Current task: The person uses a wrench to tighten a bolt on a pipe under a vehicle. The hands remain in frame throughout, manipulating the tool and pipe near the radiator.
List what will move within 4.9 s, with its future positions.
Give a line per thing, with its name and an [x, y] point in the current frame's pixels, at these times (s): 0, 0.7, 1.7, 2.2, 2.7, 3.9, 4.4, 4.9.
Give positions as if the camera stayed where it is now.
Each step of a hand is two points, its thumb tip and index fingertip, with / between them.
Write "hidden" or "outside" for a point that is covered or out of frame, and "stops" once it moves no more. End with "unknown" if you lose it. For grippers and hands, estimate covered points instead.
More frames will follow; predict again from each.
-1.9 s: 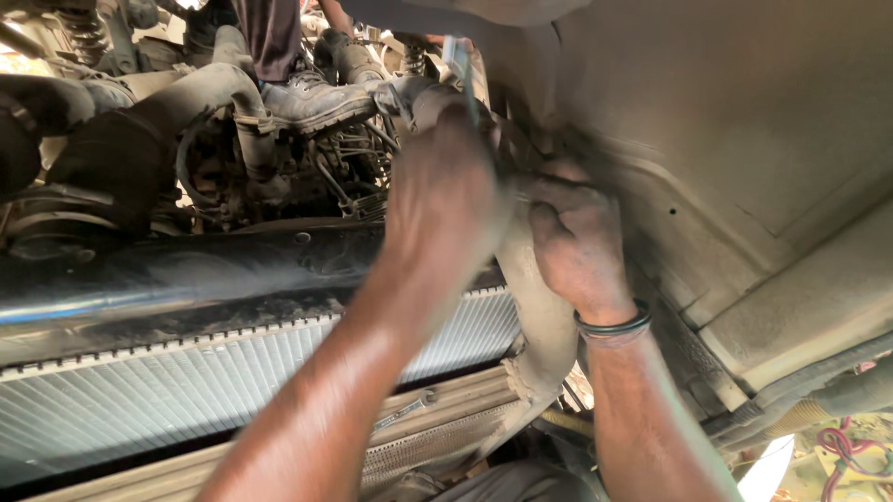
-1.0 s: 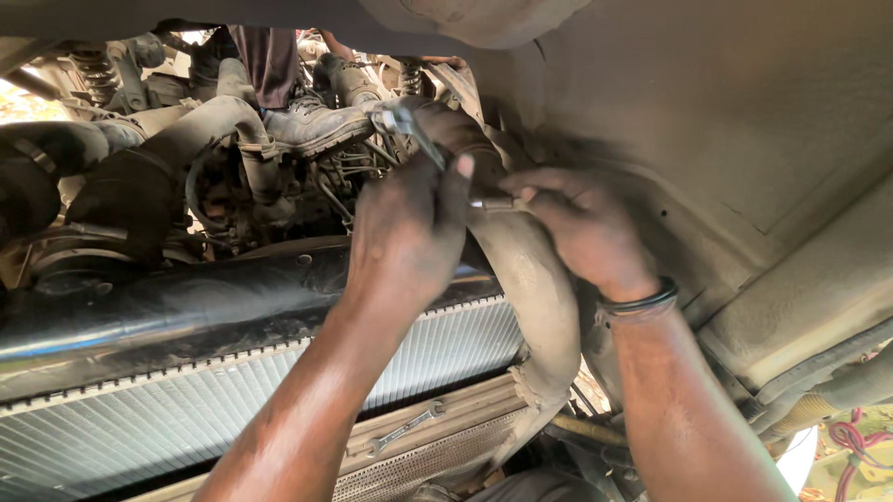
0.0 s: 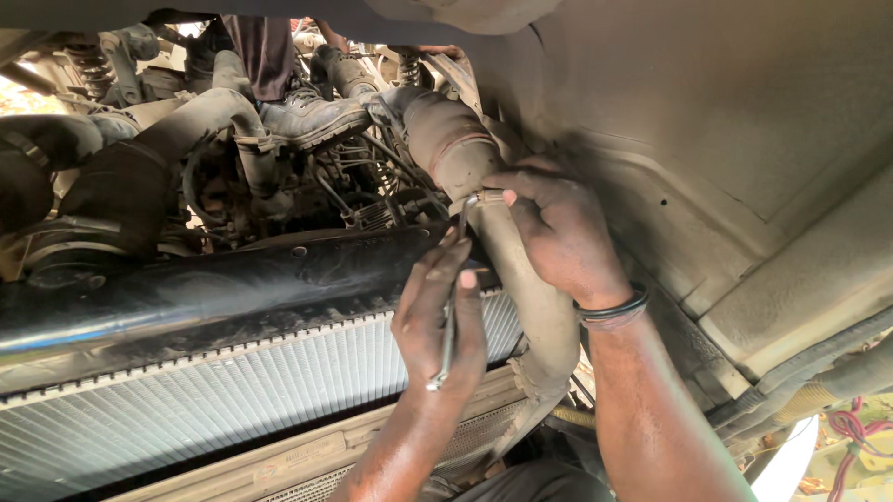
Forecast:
silver offset ring wrench: [452, 296] [457, 298] [458, 102] [455, 111] [403, 239] [458, 265] [446, 105] [424, 143]
left hand: [464, 269]/[461, 239] [477, 277]/[470, 248] [484, 71]/[475, 113] [476, 131]/[467, 125] [437, 217]/[447, 204] [481, 222]/[478, 237] [471, 89]/[462, 99] [442, 134]/[435, 161]
right hand: [509, 197]/[491, 180] [509, 205]/[493, 193] [518, 218]/[492, 189] [516, 213]/[496, 192] [517, 214]/[498, 188] [509, 210]/[492, 195] [514, 218]/[488, 188] [529, 211]/[499, 183]

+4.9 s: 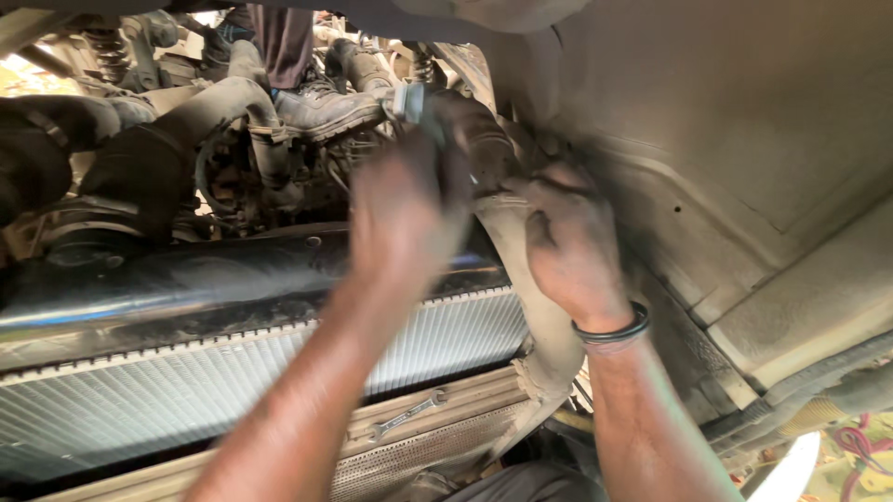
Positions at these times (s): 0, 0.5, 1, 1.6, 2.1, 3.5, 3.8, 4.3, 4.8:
silver offset ring wrench: [438, 139] [457, 293] [460, 294] [470, 296] [467, 282] [424, 248] [444, 272] [451, 284] [486, 285]
left hand: [456, 131]/[448, 158] [471, 267]/[479, 244] [472, 277]/[481, 243] [485, 279]/[493, 248] [477, 251]/[486, 240] [456, 209]/[460, 202] [461, 239]/[463, 218] [469, 269]/[464, 231] [508, 287]/[488, 240]

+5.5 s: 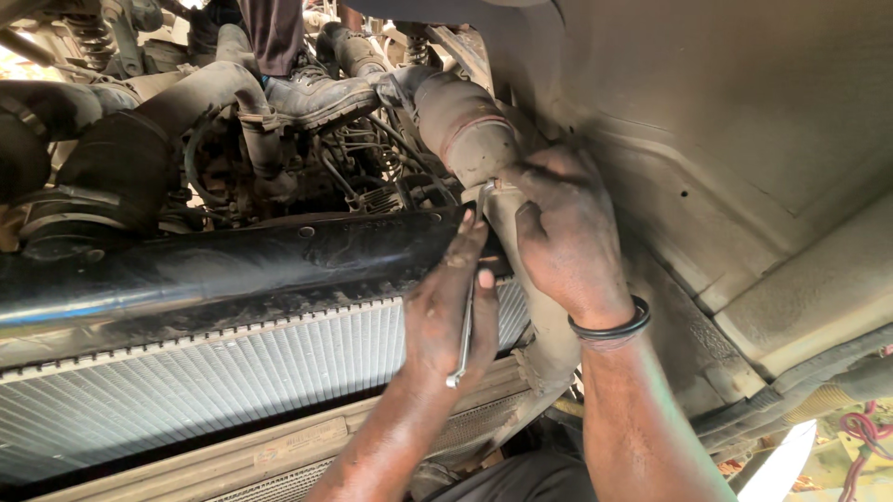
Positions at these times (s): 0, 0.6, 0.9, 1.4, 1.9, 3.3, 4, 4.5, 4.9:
silver offset ring wrench: [470, 290] [468, 64] [475, 74] [428, 120] [449, 277] [471, 288] [479, 292] [487, 277] [494, 83]
metal hose clamp with bolt: [500, 184] [500, 182] [505, 187] [509, 187] [513, 184] [509, 182] [512, 188] stops
left hand: [481, 267]/[477, 223] [492, 86]/[478, 120] [508, 83]/[483, 106] [447, 119]/[436, 150] [473, 227]/[473, 209] [494, 262]/[477, 217] [496, 271]/[485, 229] [486, 274]/[481, 239] [527, 71]/[493, 129]
right hand: [534, 206]/[505, 171] [540, 200]/[512, 168] [541, 198]/[511, 165] [553, 199]/[519, 161] [565, 193]/[531, 150] [554, 196]/[522, 168] [550, 181]/[529, 181] [561, 186]/[531, 188] [556, 195]/[528, 185]

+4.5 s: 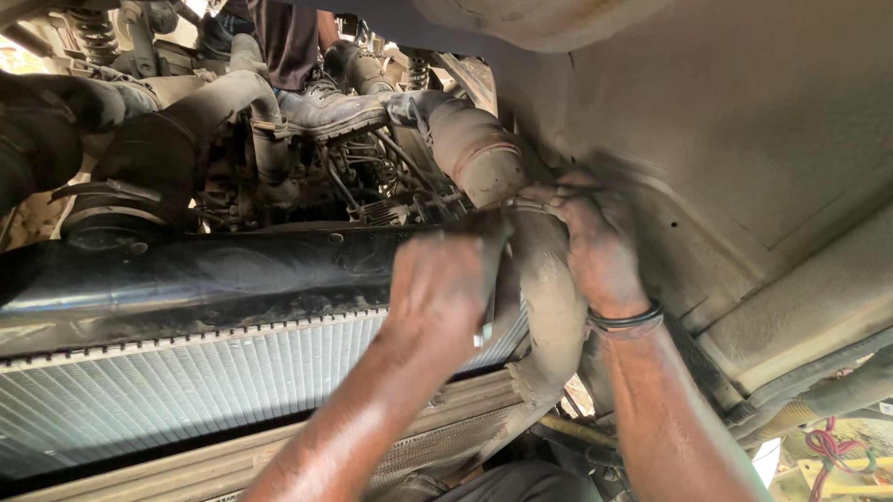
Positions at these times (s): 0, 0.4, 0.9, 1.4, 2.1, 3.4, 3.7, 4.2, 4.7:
silver offset ring wrench: [493, 286] [509, 110] [499, 126] [465, 210] [459, 282] [500, 107] [487, 118] [493, 183] [526, 154]
metal hose clamp with bolt: [526, 205] [525, 203] [526, 202] [527, 200] [519, 202] [517, 202] [512, 204] [534, 173] [544, 177]
left hand: [493, 283]/[488, 250] [540, 102]/[505, 151] [524, 127]/[498, 159] [487, 199]/[486, 201] [479, 258]/[477, 223] [508, 133]/[494, 141] [511, 162]/[498, 158] [516, 178]/[521, 160] [539, 155]/[523, 175]
right hand: [564, 205]/[536, 205] [560, 213]/[534, 203] [560, 203]/[534, 197] [556, 204]/[548, 194] [550, 203]/[531, 194] [545, 219]/[525, 189] [543, 217]/[525, 191] [560, 190]/[552, 179] [575, 169]/[552, 153]

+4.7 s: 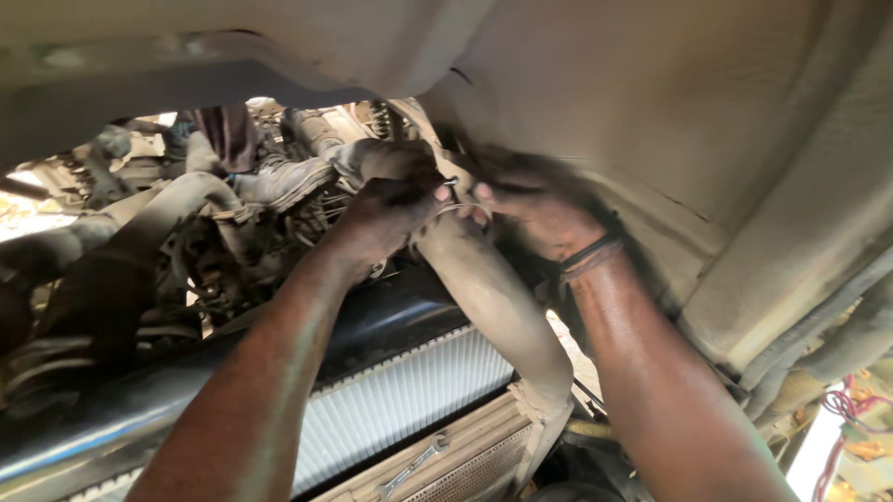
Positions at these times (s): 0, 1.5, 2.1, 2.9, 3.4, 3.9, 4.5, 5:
silver offset ring wrench: [435, 190] [417, 171] [426, 170] [381, 192] [395, 195] [381, 195] [396, 198] [403, 196]
metal hose clamp with bolt: [458, 208] [446, 179] [449, 168] [434, 173] [431, 175] [431, 174] [435, 177] [440, 174]
left hand: [444, 189]/[443, 208] [434, 180]/[433, 154] [428, 173]/[419, 157] [408, 228]/[390, 199] [388, 222]/[380, 206] [401, 231]/[381, 206] [396, 221]/[385, 207] [393, 217]/[385, 203]
right hand: [478, 195]/[459, 182] [467, 188]/[477, 177] [465, 167]/[464, 156] [472, 190]/[464, 166] [485, 195]/[472, 179] [482, 197]/[470, 197] [481, 197]/[476, 195] [465, 191]/[470, 203]

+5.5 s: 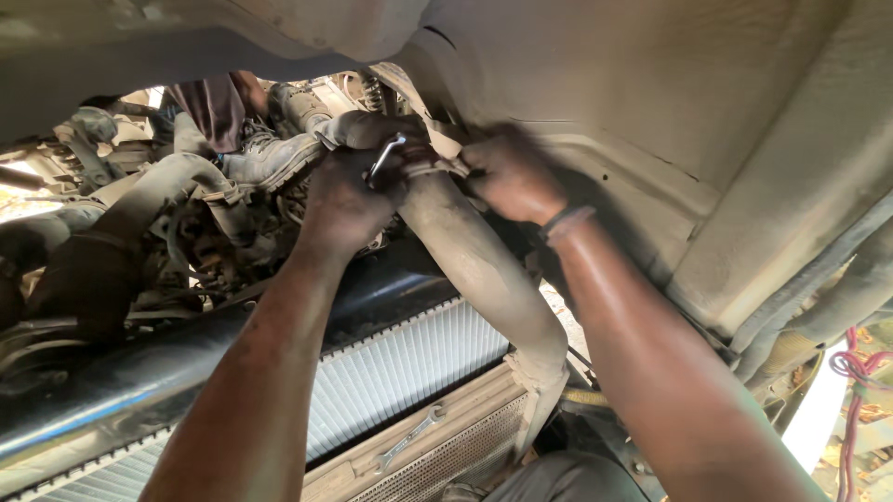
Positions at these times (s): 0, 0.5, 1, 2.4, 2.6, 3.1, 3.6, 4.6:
silver offset ring wrench: [377, 166] [409, 177] [411, 187] [409, 183] [406, 172] [399, 169] [411, 188] [414, 215]
metal hose clamp with bolt: [431, 166] [434, 188] [439, 200] [427, 202] [417, 205] [437, 201] [447, 207] [451, 211]
left hand: [400, 181]/[394, 166] [419, 187]/[417, 183] [425, 203]/[415, 206] [408, 195]/[403, 196] [420, 190]/[411, 217] [431, 193]/[417, 206] [438, 211]/[430, 194] [435, 214]/[409, 218]
right hand: [482, 182]/[475, 173] [447, 184]/[445, 182] [452, 197]/[452, 191] [431, 198]/[423, 188] [442, 194]/[432, 191] [463, 207]/[453, 194] [466, 205]/[464, 202] [476, 199]/[470, 192]

